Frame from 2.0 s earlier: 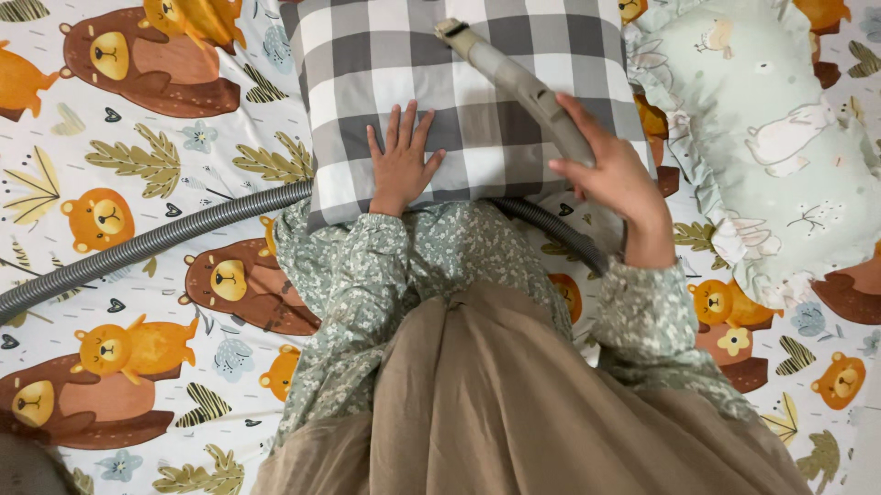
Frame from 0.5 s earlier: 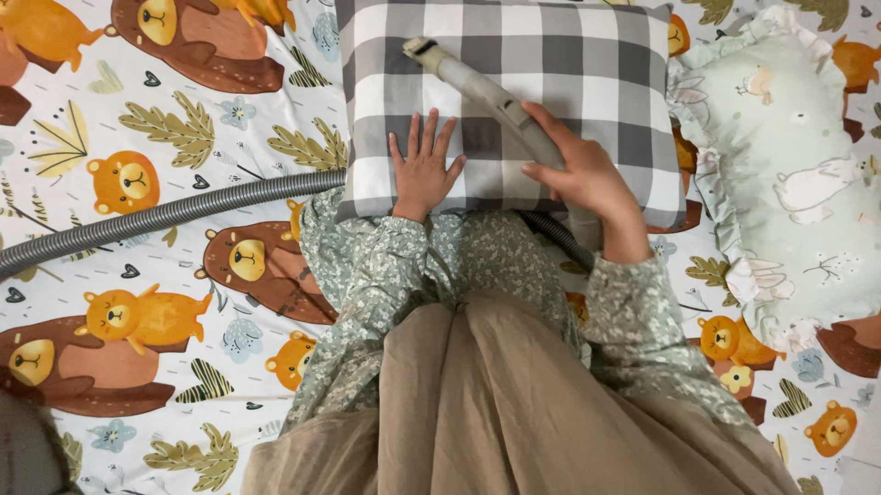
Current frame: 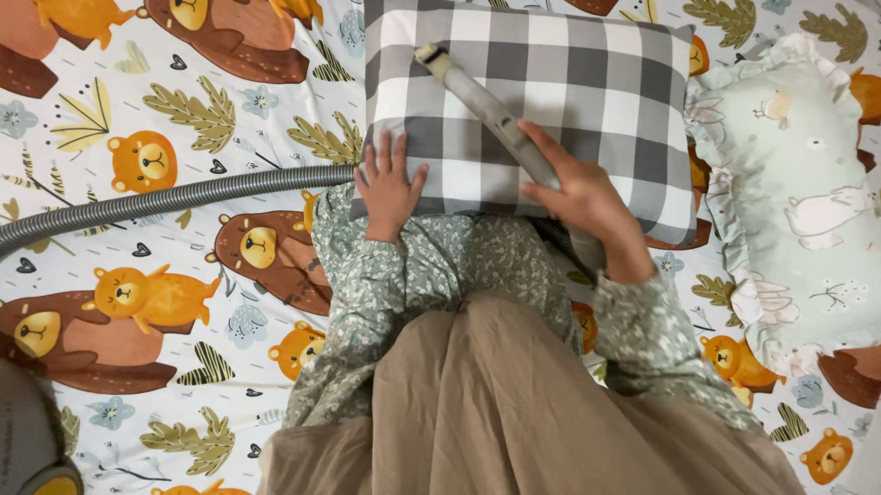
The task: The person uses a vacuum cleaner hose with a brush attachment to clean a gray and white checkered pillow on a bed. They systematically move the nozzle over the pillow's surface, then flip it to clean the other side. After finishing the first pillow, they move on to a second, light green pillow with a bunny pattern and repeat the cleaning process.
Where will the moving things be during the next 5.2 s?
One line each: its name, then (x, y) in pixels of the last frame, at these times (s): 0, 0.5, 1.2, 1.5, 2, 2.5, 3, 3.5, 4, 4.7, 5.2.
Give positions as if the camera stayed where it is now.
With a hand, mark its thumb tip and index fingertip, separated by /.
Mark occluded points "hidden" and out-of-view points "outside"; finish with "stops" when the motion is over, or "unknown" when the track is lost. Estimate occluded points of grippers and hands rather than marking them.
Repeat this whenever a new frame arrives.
gray vacuum hose wand with nozzle: (507, 129) (470, 167) (500, 202) (444, 195) (494, 214) (454, 223) (475, 234) (547, 237) (557, 241) (526, 222) (570, 216)
gray and white checkered pillow: (526, 115) (527, 124) (520, 115) (510, 117) (511, 126) (512, 121) (511, 124) (511, 124) (518, 131) (520, 123) (525, 121)
left hand: (426, 168)/(401, 133) (405, 182)/(363, 175) (378, 194)/(363, 185) (356, 216)/(345, 197) (344, 212)/(344, 203) (338, 206)/(343, 200) (344, 200)/(341, 197) (344, 200)/(335, 186) (385, 188)/(379, 167) (383, 187)/(376, 163) (408, 180)/(395, 155)
right hand: (524, 192)/(529, 124) (495, 224)/(489, 164) (542, 260)/(523, 192) (480, 244)/(456, 185) (552, 268)/(520, 205) (503, 264)/(467, 211) (529, 275)/(494, 227) (603, 293)/(576, 234) (615, 301)/(594, 243) (575, 281)/(557, 224) (604, 275)/(600, 216)

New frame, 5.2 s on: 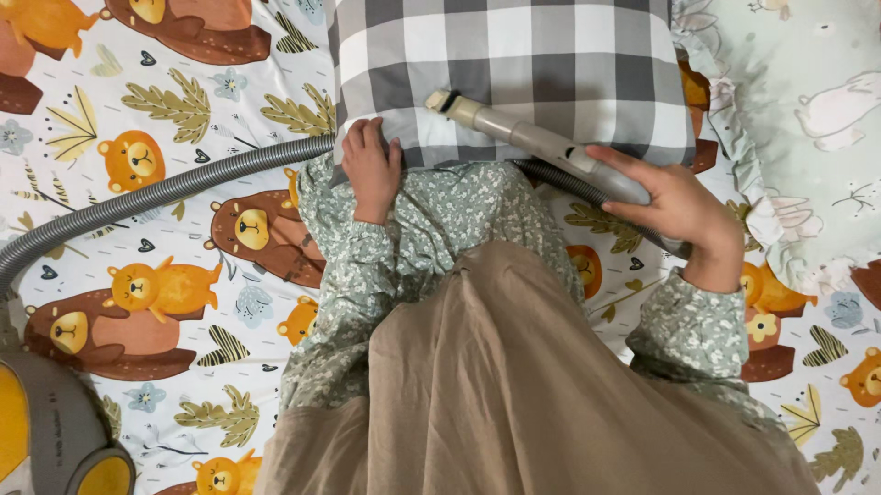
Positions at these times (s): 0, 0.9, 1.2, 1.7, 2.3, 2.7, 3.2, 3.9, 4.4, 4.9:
gray vacuum hose wand with nozzle: (559, 150) (533, 104) (564, 102) (545, 70) (590, 101) (571, 60) (620, 102) (649, 112) (653, 39) (671, 114)
left hand: (396, 144)/(378, 120) (422, 125)/(401, 93) (435, 111)/(411, 75) (435, 112)/(411, 74) (436, 108)/(414, 66) (488, 99)/(471, 50) (502, 86)/(487, 34) (518, 85)/(501, 30) (513, 86)/(498, 34) (510, 85)/(495, 36)
right hand: (602, 207)/(590, 144) (566, 169)/(564, 102) (593, 174)/(602, 103) (559, 140)/(573, 67) (594, 179)/(618, 109) (574, 135)/(599, 65) (613, 183)/(650, 123) (634, 194)/(681, 135) (631, 115)/(680, 46) (648, 192)/(698, 138)

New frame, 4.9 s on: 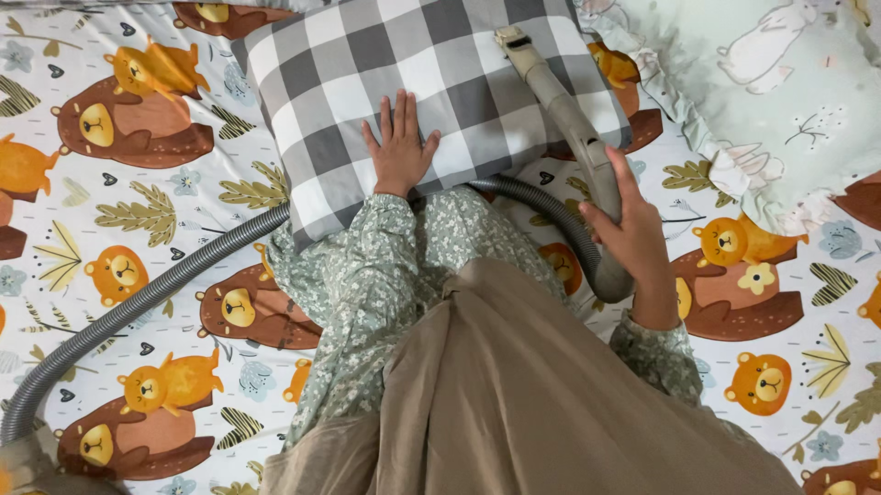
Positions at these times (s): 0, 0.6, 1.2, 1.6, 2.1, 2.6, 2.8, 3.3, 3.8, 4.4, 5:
gray vacuum hose wand with nozzle: (578, 132) (573, 110) (574, 66) (540, 3) (577, 83) (538, 19) (565, 55) (605, 29) (611, 77) (624, 165) (614, 141)
gray and white checkered pillow: (432, 104) (430, 95) (424, 89) (422, 91) (414, 97) (412, 94) (410, 93) (415, 93) (414, 92) (425, 81) (430, 93)
left hand: (437, 133)/(409, 95) (435, 135)/(409, 96) (479, 79)/(461, 31) (487, 75)/(464, 32) (483, 66)/(459, 26) (481, 68)/(453, 29) (481, 68)/(453, 28) (482, 69)/(454, 29) (480, 74)/(454, 35) (475, 91)/(450, 45) (473, 119)/(446, 75)
right hand: (582, 207)/(610, 147) (571, 188)/(600, 121) (575, 142)/(601, 73) (542, 69)/outside (583, 162)/(607, 90) (544, 98)/(559, 21) (578, 134)/(597, 55) (603, 106)/(631, 31) (609, 157)/(637, 84) (626, 245)/(654, 180) (631, 220)/(643, 152)

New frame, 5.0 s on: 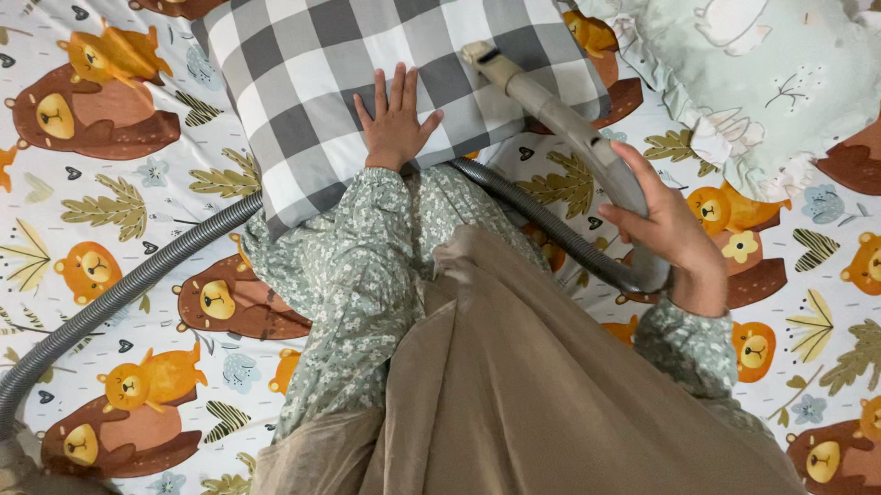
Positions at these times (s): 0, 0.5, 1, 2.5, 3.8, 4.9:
gray vacuum hose wand with nozzle: (581, 135) (505, 148) (511, 167) (446, 174) (349, 181) (393, 178)
gray and white checkered pillow: (396, 88) (404, 82) (407, 82) (385, 88) (378, 96) (377, 95)
left hand: (442, 113)/(412, 68) (434, 125)/(398, 79) (394, 146)/(341, 97) (363, 166)/(297, 127) (345, 179)/(279, 149) (342, 182)/(280, 155)
right hand: (602, 216)/(611, 145) (536, 216)/(539, 154) (559, 231)/(552, 169) (499, 230)/(480, 167) (402, 231)/(372, 176) (449, 230)/(423, 170)

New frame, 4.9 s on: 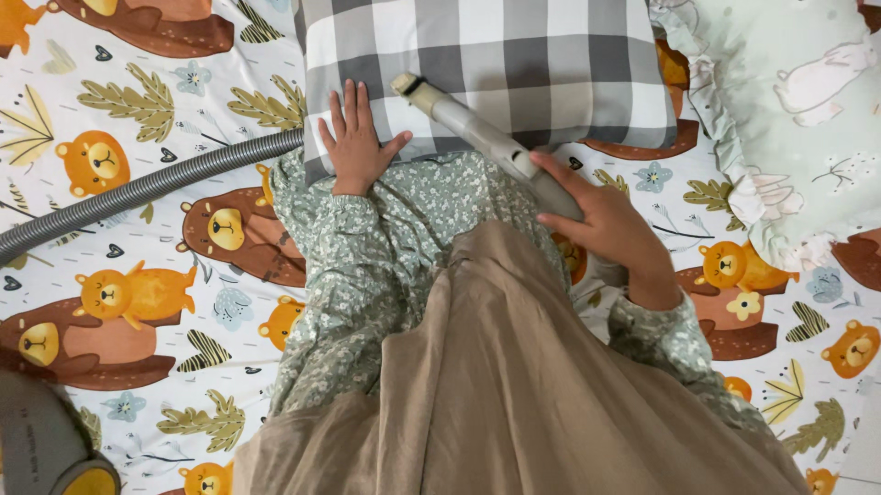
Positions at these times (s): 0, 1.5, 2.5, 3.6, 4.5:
gray vacuum hose wand with nozzle: (504, 150) (425, 155) (485, 149) (519, 170) (527, 181)
left hand: (413, 135)/(359, 84) (405, 147)/(328, 104) (407, 146)/(341, 97) (414, 147)/(374, 78) (408, 158)/(371, 78)
right hand: (540, 221)/(539, 152) (469, 216)/(450, 154) (528, 218)/(523, 150) (563, 233)/(554, 170) (576, 237)/(557, 179)

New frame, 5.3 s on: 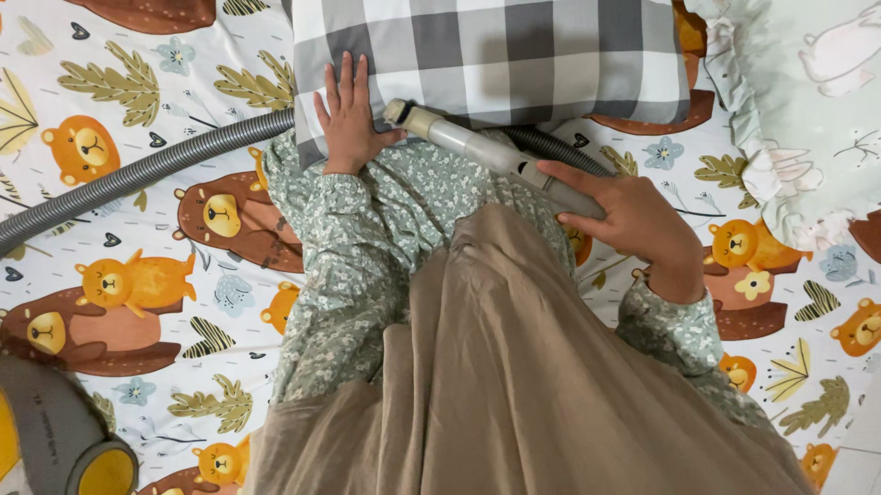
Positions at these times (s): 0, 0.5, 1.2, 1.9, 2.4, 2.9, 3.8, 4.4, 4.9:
gray vacuum hose wand with nozzle: (509, 162) (525, 162) (510, 136) (613, 159) (626, 90) (629, 122) (605, 172) stops
gray and white checkered pillow: (485, 41) (484, 39) (480, 39) (475, 33) (469, 33) (464, 33) (476, 32) (480, 26) (484, 23)
left hand: (404, 141)/(359, 58) (403, 143)/(360, 59) (401, 142)/(354, 58) (435, 96)/(398, 35) (441, 92)/(410, 32) (466, 86)/(440, 23) (462, 54)/(464, 10) stops
right hand: (560, 219)/(542, 160) (578, 222)/(563, 161) (555, 199)/(548, 134) (645, 247)/(657, 181) (626, 175)/(660, 107) (623, 203)/(658, 139) (631, 257)/(646, 200) (642, 251)/(654, 189) (637, 249)/(646, 185)

